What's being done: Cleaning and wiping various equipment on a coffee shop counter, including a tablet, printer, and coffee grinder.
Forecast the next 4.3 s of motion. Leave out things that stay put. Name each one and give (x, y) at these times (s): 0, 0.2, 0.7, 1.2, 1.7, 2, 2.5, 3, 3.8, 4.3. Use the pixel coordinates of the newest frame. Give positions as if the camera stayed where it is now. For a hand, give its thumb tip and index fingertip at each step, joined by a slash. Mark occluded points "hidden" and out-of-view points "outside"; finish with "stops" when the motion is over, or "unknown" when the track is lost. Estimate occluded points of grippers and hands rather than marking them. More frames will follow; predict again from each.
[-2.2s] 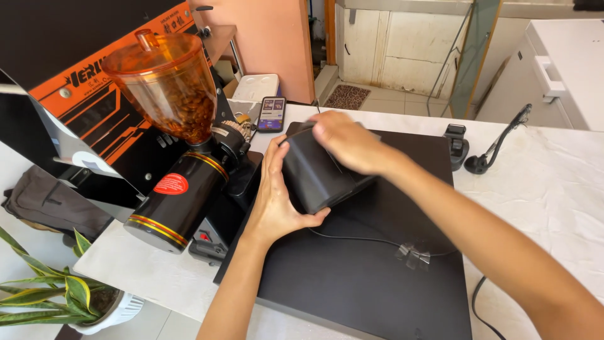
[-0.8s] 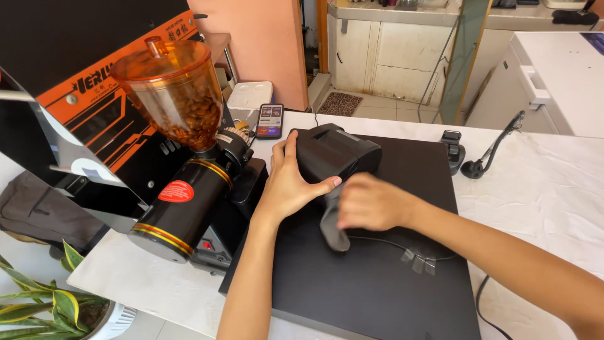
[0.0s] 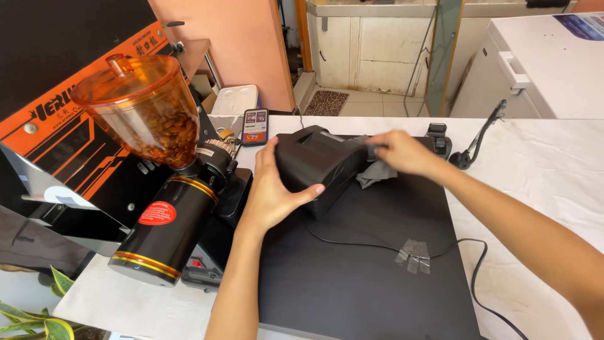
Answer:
black receipt printer: (321, 165) (316, 167) (311, 172) (310, 175) (314, 162) (306, 152) (304, 150) (301, 150) (308, 151) (320, 132)
gray cleaning cloth: (376, 170) (315, 116) (303, 133) (332, 147) (356, 158) (332, 189) (335, 172) (343, 155) (302, 168) (274, 177)
left hand: (321, 191)/(269, 138) (324, 196)/(270, 134) (318, 196)/(265, 133) (318, 195)/(257, 134) (315, 185)/(260, 137) (316, 174)/(256, 138) (312, 169)/(256, 139) (324, 175)/(256, 139) (298, 160)/(272, 145) (348, 196)/(333, 157)
right hand: (379, 152)/(369, 143) (327, 145)/(318, 125) (327, 148)/(310, 142) (271, 139)/(267, 138) (357, 133)/(341, 142) (318, 197)/(332, 178) (320, 207)/(325, 163) (327, 189)/(325, 165) (323, 206)/(314, 201) (270, 191)/(283, 182)

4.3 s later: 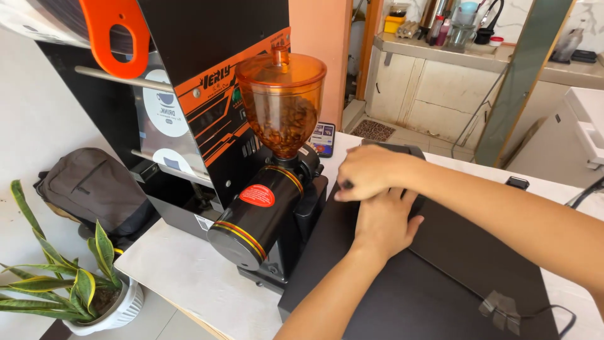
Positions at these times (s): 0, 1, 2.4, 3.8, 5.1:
black receipt printer: (401, 153) (387, 165) (496, 220) stops
gray cleaning cloth: (345, 186) (456, 160) hidden (348, 155) (366, 202)
left hand: (419, 221)/(413, 179) (422, 205)/(383, 153) (372, 260)/(364, 232) (317, 277)/(321, 243) (291, 302)/(328, 258)
right hand: (340, 198)/(351, 192) (468, 136)/(450, 135) unknown

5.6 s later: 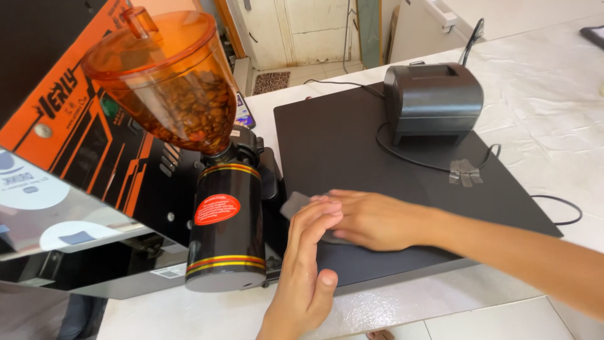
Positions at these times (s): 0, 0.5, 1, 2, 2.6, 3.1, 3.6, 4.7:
black receipt printer: (432, 102) (432, 102) (432, 102) (432, 102) (397, 101) (338, 142) (360, 133) (334, 114)
gray cleaning cloth: (300, 208) (347, 137) (319, 216) (452, 199) (547, 144) (353, 110) (449, 152) (481, 177)
black taped cable: (466, 172) (466, 172) (466, 172) (466, 172) (466, 172) (466, 172) (466, 172) (453, 177)
left hand: (336, 269)/(337, 211) (338, 232)/(333, 193) (314, 215)/(307, 177) (459, 137)/(449, 79) (399, 158)/(392, 88) (364, 177)/(314, 134) (374, 173)/(347, 112) (463, 139)/(456, 132)
right hand: (341, 242)/(323, 229) (352, 158)/(349, 131) (345, 242)/(326, 207) (464, 240)/(458, 204) (572, 126)/(546, 120) (367, 128)/(347, 116) (482, 166)/(452, 166) (501, 196)/(481, 172)

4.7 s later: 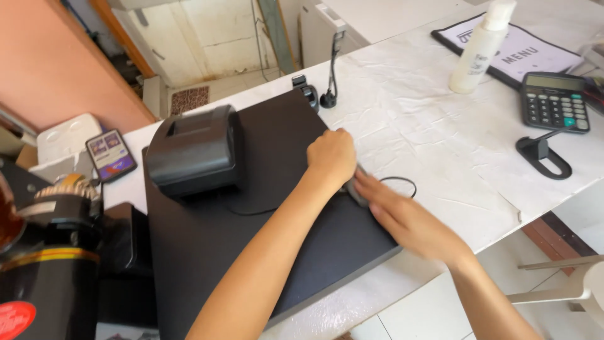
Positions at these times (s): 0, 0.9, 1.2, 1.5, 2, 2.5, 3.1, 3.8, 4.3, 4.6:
gray cleaning cloth: (357, 189) (411, 240) (251, 328) (213, 331) (286, 329) (248, 335) (226, 334) (229, 326) (234, 332) (396, 244)
black taped cable: (344, 187) (325, 191) stops
left hand: (346, 149)/(340, 143) outside/(230, 334) outside outside outside outside (178, 328)/(191, 324) (184, 335)/(192, 335) outside (180, 332)/(193, 333)
right hand: (374, 205)/(357, 183) (409, 253)/(415, 223) outside/(247, 321) outside/(213, 332) outside/(304, 336) outside outside/(224, 339) outside outside (381, 254)/(391, 243)

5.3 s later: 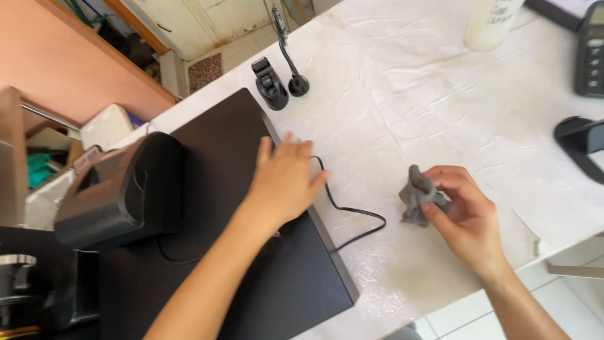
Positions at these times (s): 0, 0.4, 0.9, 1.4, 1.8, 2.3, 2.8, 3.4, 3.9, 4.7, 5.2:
black receipt printer: (123, 194) (123, 194) (123, 194) (123, 194) (123, 194) (123, 194) (123, 194) (123, 194) (119, 183) (208, 156) (58, 272)
gray cleaning cloth: (420, 196) (380, 194) (276, 127) (359, 282) (268, 118) (308, 184) (229, 111) (277, 119) (272, 116) (424, 161) (366, 161)
black taped cable: (338, 206) (327, 274) (308, 241) stops
left hand: (322, 172)/(308, 146) outside/(337, 339) (300, 281)/(307, 247) (293, 269)/(304, 243) (291, 264)/(300, 255) (302, 256)/(303, 245) (301, 259)/(309, 242) (199, 249)/(198, 223) (183, 191)/(79, 178) (249, 175)/(190, 96) (152, 299)/(115, 259)
right hand: (429, 204)/(433, 181) (386, 209)/(378, 190) (286, 143)/(276, 132) (371, 307)/(359, 297) (274, 128)/(269, 120) (311, 187)/(301, 176) (253, 123)/(232, 122) (298, 144)/(272, 127) (296, 131)/(268, 118) (451, 142)/(426, 133) (379, 128)/(363, 128)

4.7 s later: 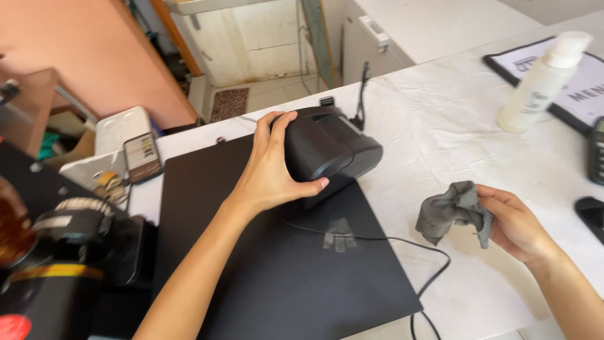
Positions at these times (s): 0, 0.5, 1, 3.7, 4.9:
black receipt printer: (328, 154) (242, 208) stops
gray cleaning cloth: (453, 213) (403, 203) (374, 169) hidden (272, 207)
black cash drawer: (278, 250) (278, 250) (280, 250) (378, 276) outside
left hand: (324, 185)/(294, 111) (228, 271)/(203, 228) (130, 339)/(162, 299) outside/(372, 332) outside
right hand: (481, 200)/(457, 190) (421, 176)/(406, 173) (372, 174)/(371, 162) unknown

